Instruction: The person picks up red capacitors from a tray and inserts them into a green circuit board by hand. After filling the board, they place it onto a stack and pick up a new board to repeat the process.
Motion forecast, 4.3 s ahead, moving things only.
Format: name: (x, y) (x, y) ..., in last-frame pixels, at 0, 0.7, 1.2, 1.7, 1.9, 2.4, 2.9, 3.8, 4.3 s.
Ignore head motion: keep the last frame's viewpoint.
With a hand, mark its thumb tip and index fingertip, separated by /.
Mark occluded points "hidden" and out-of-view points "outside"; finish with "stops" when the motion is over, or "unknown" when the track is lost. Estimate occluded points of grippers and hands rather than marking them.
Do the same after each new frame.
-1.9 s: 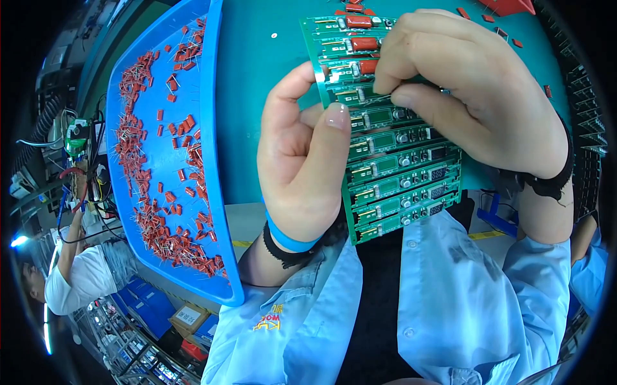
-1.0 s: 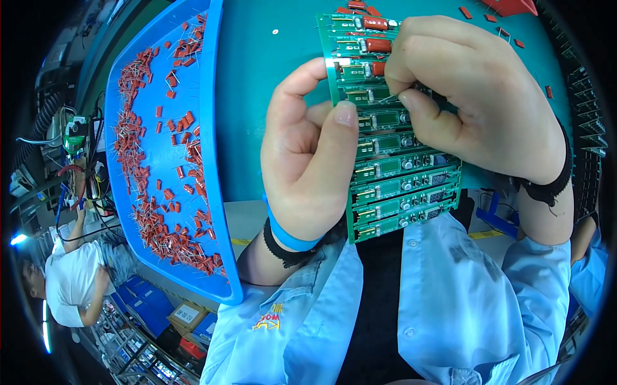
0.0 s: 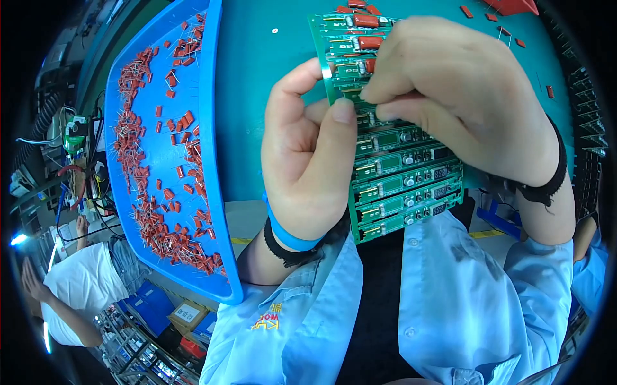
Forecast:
green circuit board panel: (398, 126) (401, 121) (425, 119) (438, 132) (426, 135) (419, 113) (416, 114) (410, 115) (412, 119)
red capacitor: hidden (385, 86) (404, 75) (421, 87) (406, 92) (396, 73) (395, 75) (394, 80) (398, 83)
red capacitor: hidden hidden hidden outside outside (455, 45) hidden hidden hidden
right hand: (409, 113)/(394, 89) outside (405, 3)/outside outside outside (468, 63)/(450, 26) (445, 106)/(431, 76) (437, 122)/(428, 99) (430, 129)/(425, 117)

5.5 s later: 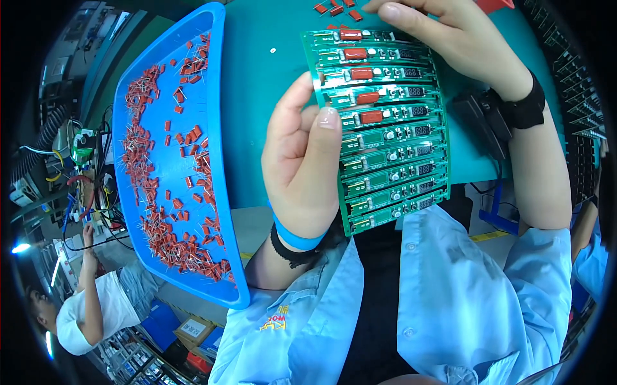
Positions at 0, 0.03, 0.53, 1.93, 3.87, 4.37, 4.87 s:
green circuit board panel: (384, 126) (380, 127) (389, 125) (389, 133) (404, 130) (402, 131) (400, 133)
red capacitor: (367, 97) (365, 99) (368, 95) (372, 96) (386, 97) stops
red capacitor: (371, 117) (369, 118) (377, 117) (377, 124) (390, 121) stops
left hand: (327, 113)/(313, 68) (325, 114)/(312, 70) (334, 109)/(334, 65) (331, 115)/(316, 64) (346, 113)/(334, 65) unknown
right hand: (389, 40)/(380, 13) (384, 47)/(373, 14) (378, 88)/(351, 22) outside (486, 27)/(488, 15) outside outside

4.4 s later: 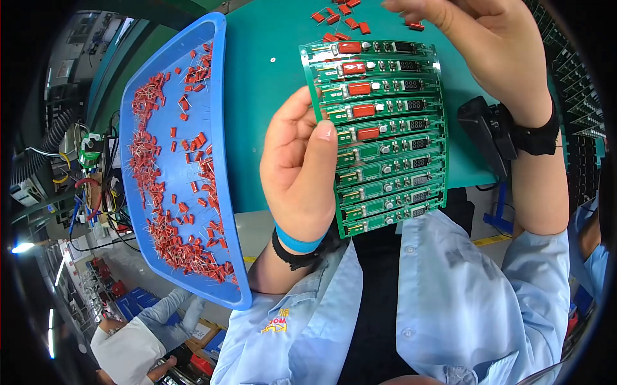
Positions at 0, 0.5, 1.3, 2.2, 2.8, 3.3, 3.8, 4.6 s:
green circuit board panel: (384, 143) (382, 144) (369, 148) (346, 185) (317, 232) (319, 228) (314, 231) (305, 236)
red capacitor: (367, 112) (366, 113) (352, 119) (334, 157) (306, 214) (309, 211) (305, 215) (297, 222)
red capacitor: (370, 135) (370, 136) (357, 141) (337, 176) (308, 225) (313, 221) (308, 225) (301, 230)
red capacitor: hidden hidden (390, 84) (369, 166) (335, 225) (340, 228) (333, 223) hidden
right hand: (417, 8)/outside (422, 8)/outside (392, 109)/(390, 93) (365, 184)/(351, 167) (346, 229)/(319, 220) (344, 232)/(328, 221) (338, 227)/(326, 218) (335, 228)/(318, 230)

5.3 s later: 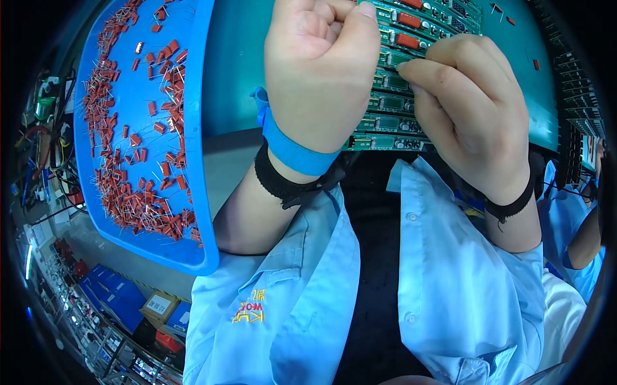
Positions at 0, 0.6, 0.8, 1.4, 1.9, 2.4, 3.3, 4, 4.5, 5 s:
green circuit board panel: (420, 53) (419, 52) (427, 44) (456, 36) hidden hidden hidden (509, 118) (498, 118) hidden
red capacitor: (416, 20) (414, 19) (420, 12) outside hidden hidden hidden (499, 70) (491, 74) hidden
red capacitor: (415, 41) (413, 40) (419, 31) (446, 21) hidden hidden hidden (496, 96) (488, 99) hidden
red capacitor: hidden hidden (410, 54) (445, 42) outside hidden hidden (491, 124) (484, 123) hidden
right hand: (427, 84)/(413, 68) (427, 80)/(412, 53) (441, 90)/(422, 61) (488, 41)/outside unknown

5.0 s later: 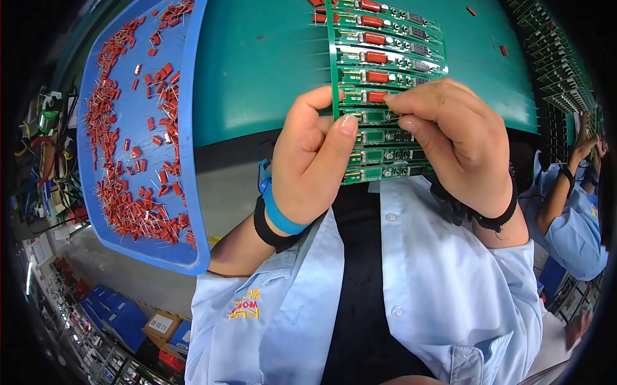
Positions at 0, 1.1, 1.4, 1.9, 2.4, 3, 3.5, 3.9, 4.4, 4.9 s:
green circuit board panel: hidden (386, 96) (384, 102) (372, 98) (366, 101) (365, 106) (366, 109) (358, 106) stops
red capacitor: hidden (376, 67) (377, 74) (363, 70) (358, 75) (358, 79) (361, 80) (352, 78) stops
red capacitor: hidden (377, 84) (376, 91) (364, 88) (359, 91) (358, 96) (360, 98) (353, 95) stops
red capacitor: hidden (377, 103) (376, 109) (364, 106) (359, 109) (358, 114) (360, 117) (353, 114) stops
right hand: (412, 122)/(400, 105) (401, 132)/(392, 119) (397, 135)/(397, 126) (378, 138)/(381, 125) (368, 140)/(370, 127) (373, 143)/(369, 131) (378, 145)/(372, 136) (367, 144)/(362, 134) (372, 140)/(368, 130) (374, 143)/(361, 132)

